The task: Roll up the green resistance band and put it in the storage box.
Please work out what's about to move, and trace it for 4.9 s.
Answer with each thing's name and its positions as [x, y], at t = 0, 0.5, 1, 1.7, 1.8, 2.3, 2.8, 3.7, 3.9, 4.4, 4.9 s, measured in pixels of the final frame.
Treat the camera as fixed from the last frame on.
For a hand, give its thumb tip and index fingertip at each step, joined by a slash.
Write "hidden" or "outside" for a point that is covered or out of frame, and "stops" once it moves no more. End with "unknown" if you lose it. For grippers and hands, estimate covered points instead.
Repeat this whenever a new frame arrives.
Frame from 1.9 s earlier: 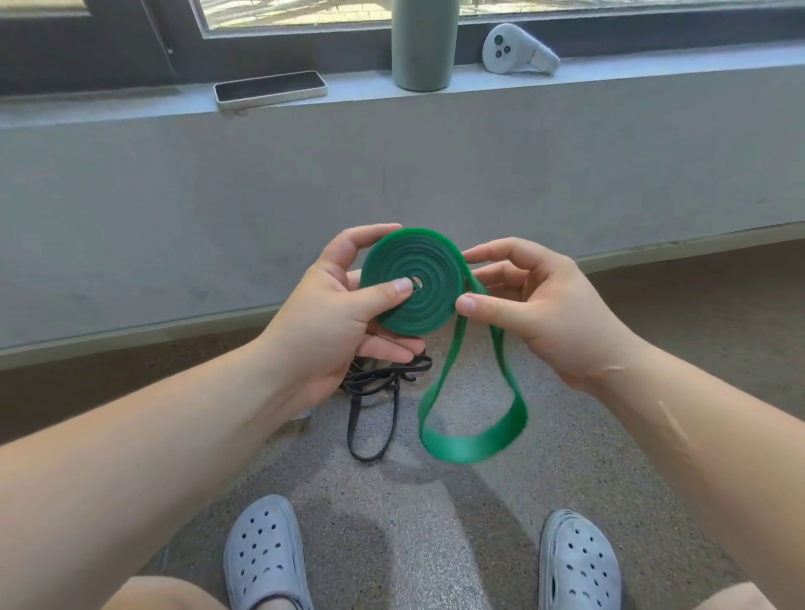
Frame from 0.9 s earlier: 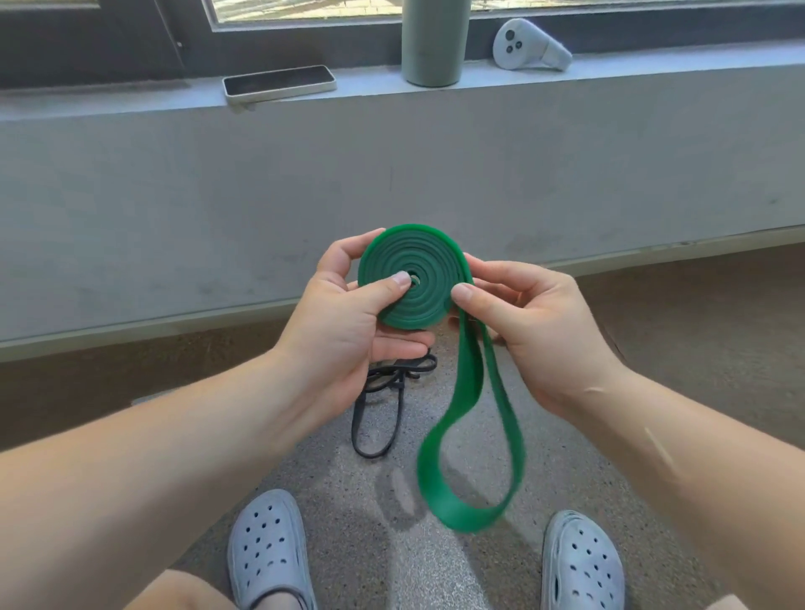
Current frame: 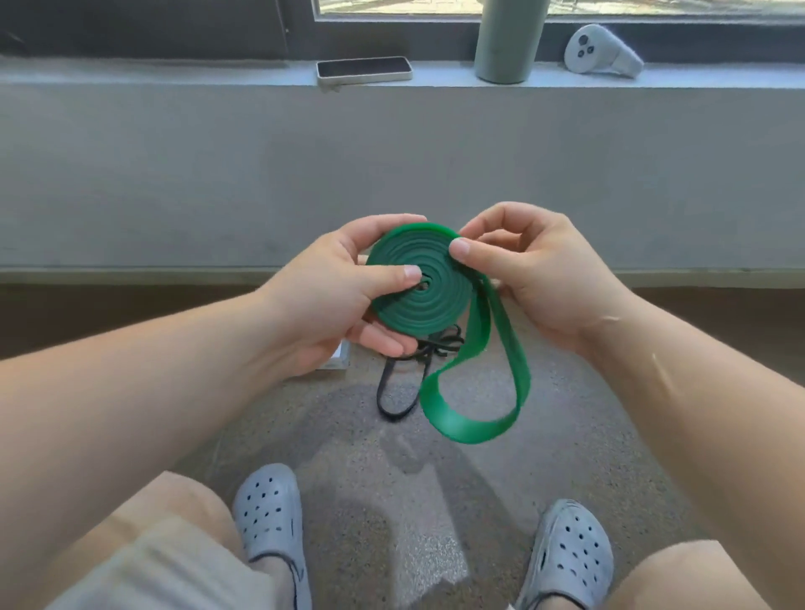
green resistance band: [423, 282] [391, 268] [398, 274] [410, 291] [412, 285] [403, 270] [411, 262] [432, 293] [425, 276] [428, 258] [418, 247]
left hand: [421, 275]/[434, 229] [388, 263]/[390, 225] [396, 270]/[400, 241] [406, 290]/[417, 254] [405, 283]/[415, 247] [397, 268]/[399, 233] [405, 261]/[398, 234] [426, 286]/[439, 252] [417, 273]/[425, 236] [420, 257]/[410, 230] [405, 245]/[392, 226]
right hand: [455, 249]/[463, 246] [431, 250]/[434, 241] [431, 271]/[435, 257] [437, 283]/[434, 263] [440, 276]/[439, 259] [444, 283]/[438, 251] [440, 269]/[446, 241] [456, 264]/[461, 266] [463, 259]/[464, 262] [469, 240]/[470, 244] [462, 260]/[464, 243]

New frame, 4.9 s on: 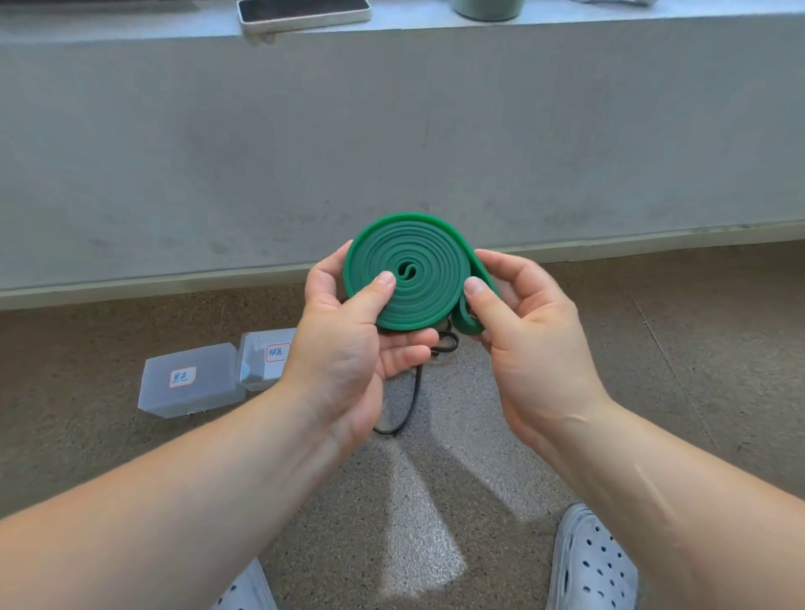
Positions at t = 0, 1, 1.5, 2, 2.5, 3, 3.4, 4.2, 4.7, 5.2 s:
green resistance band: [407, 272] [444, 305] [422, 321] [407, 312] [373, 282] [330, 331] [348, 371] [420, 368] [466, 387] [476, 400]
clear storage box with white lid insert: [268, 357] [268, 357] [268, 357] [268, 357] [268, 357] [268, 357] [271, 333] [355, 339] [431, 368] [457, 373]
left hand: [390, 272]/[369, 244] [421, 327]/[422, 257] [421, 335]/[410, 274] [406, 328]/[397, 263] [367, 297]/[359, 248] [295, 362]/[281, 316] [289, 387]/[300, 333] [384, 386]/[370, 351] [434, 402]/[411, 385] [425, 392]/[413, 370]
right hand: [469, 285]/[469, 259] [497, 275]/[481, 253] [450, 314]/[464, 278] [458, 283]/[461, 286] [401, 271]/[409, 248] [346, 315]/[347, 300] [360, 358]/[360, 343] [439, 357]/[440, 343] [483, 383]/[487, 369] [493, 397]/[499, 385]

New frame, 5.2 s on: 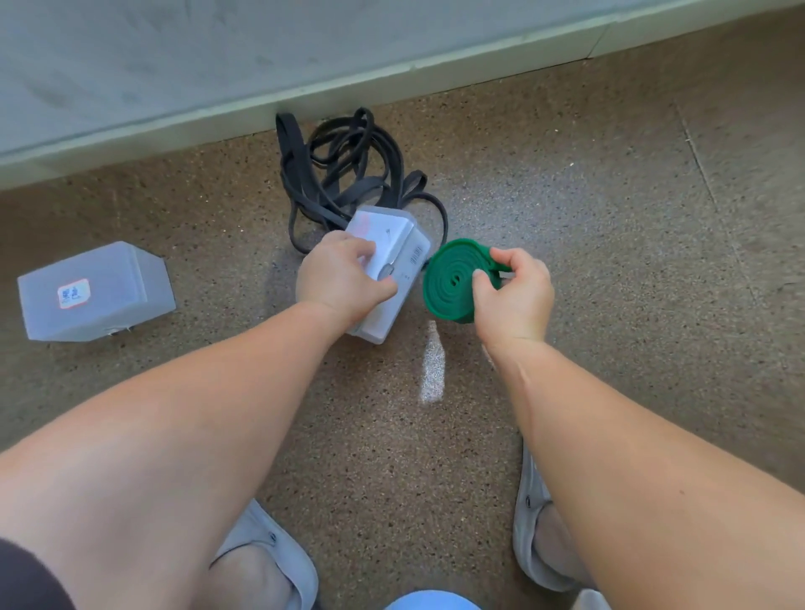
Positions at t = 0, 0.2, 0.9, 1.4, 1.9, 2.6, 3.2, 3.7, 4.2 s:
green resistance band: [455, 280] [442, 276] [514, 302] [494, 317] [477, 326] [470, 323] [470, 323] hidden hidden
clear storage box with white lid insert: [377, 270] [373, 279] [476, 321] [462, 310] [447, 306] [452, 302] [438, 287] [434, 275] [434, 273]
left hand: [388, 277]/[371, 248] [392, 284]/[377, 254] [430, 259]/[430, 272] [451, 338]/[447, 307] [452, 366]/[449, 305] [387, 295]/[351, 259] [406, 245]/[402, 257] [422, 312]/[408, 265] [428, 315]/[394, 261]
right hand: [479, 273]/[487, 255] [466, 270]/[475, 250] [536, 288]/[543, 268] [514, 298]/[520, 281] [496, 305]/[500, 291] [510, 305]/[532, 287] [488, 298]/[498, 281] [452, 285]/[454, 291] [452, 291]/[464, 289]

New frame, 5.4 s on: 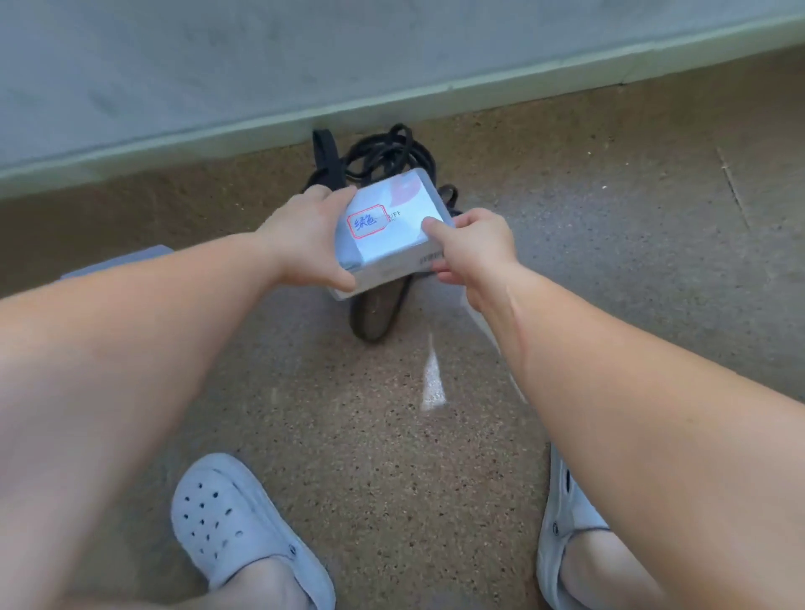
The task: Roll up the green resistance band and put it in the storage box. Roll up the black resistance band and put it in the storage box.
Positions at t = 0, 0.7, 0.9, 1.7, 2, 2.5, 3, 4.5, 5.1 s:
black resistance band: [381, 161] [381, 161] [381, 161] [367, 202] [372, 206] [391, 213] [379, 231] [415, 218] [466, 225]
clear storage box with white lid insert: [387, 230] [238, 259] [211, 256] [225, 258] stops
left hand: [349, 288]/[347, 190] [238, 301]/[246, 227] [258, 321]/[254, 252] [293, 288]/[270, 252] [344, 294]/[338, 239] [385, 236]/[375, 223] [342, 62]/[315, 93] [462, 191]/[482, 199] outside
right hand: [430, 219]/[445, 231] [312, 285]/[318, 279] [286, 284]/[289, 275] [351, 269]/[368, 247] [375, 280]/[380, 282] [407, 214]/[433, 239] [547, 170]/[541, 205] [565, 326]/[569, 317] [522, 132]/[479, 131]

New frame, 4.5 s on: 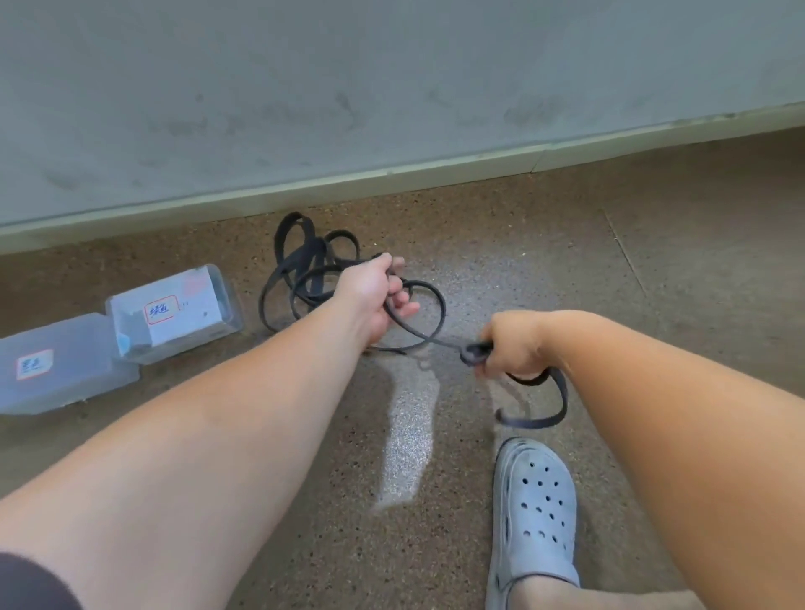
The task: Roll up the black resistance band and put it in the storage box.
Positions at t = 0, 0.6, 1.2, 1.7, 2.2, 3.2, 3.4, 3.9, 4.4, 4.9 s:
black resistance band: [346, 283] [374, 295] [403, 310] [364, 415] [333, 452] [311, 460] [319, 491] [308, 464] [287, 484] [286, 487]
left hand: [388, 259]/[406, 265] [369, 100]/[386, 125] [489, 338]/[462, 277] [339, 412]/[324, 415] [393, 420]/[363, 269] [341, 321]/[333, 349] [422, 454]/[418, 448] [316, 379]/[302, 330] [241, 243]/[295, 304] [308, 345]/[299, 309]
right hand: [482, 375]/[487, 366] [402, 225]/[375, 222] outside/[587, 6] [513, 202]/[535, 207] [405, 294]/[401, 300] [386, 298]/[380, 297] [403, 241]/[405, 243] [423, 321]/[475, 349] [339, 363]/[391, 386] [334, 370]/[359, 380]

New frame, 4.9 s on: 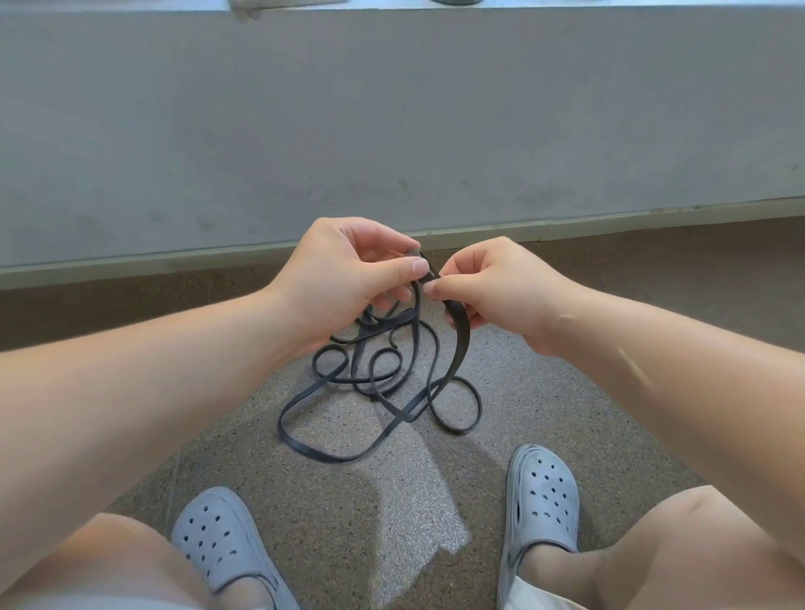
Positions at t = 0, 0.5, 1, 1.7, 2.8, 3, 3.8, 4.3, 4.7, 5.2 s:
black resistance band: [390, 358] [390, 358] [393, 357] [396, 357] [401, 358] [404, 358] [412, 369] [405, 365] stops
left hand: [420, 269]/[416, 256] [413, 261]/[424, 267] [416, 268]/[416, 267] [418, 259]/[438, 256] [421, 242]/[428, 236] [419, 242]/[433, 232] [440, 263]/[444, 272] [435, 283]/[445, 271] [421, 262]/[413, 255] [428, 263]/[396, 267]
right hand: [424, 291]/[435, 297] [429, 270]/[431, 279] [427, 269]/[440, 284] [441, 267]/[444, 268] [437, 257]/[443, 252] [435, 263]/[443, 264] [441, 260]/[460, 264] [447, 286]/[452, 277] [438, 272]/[439, 265] [432, 265]/[434, 256]

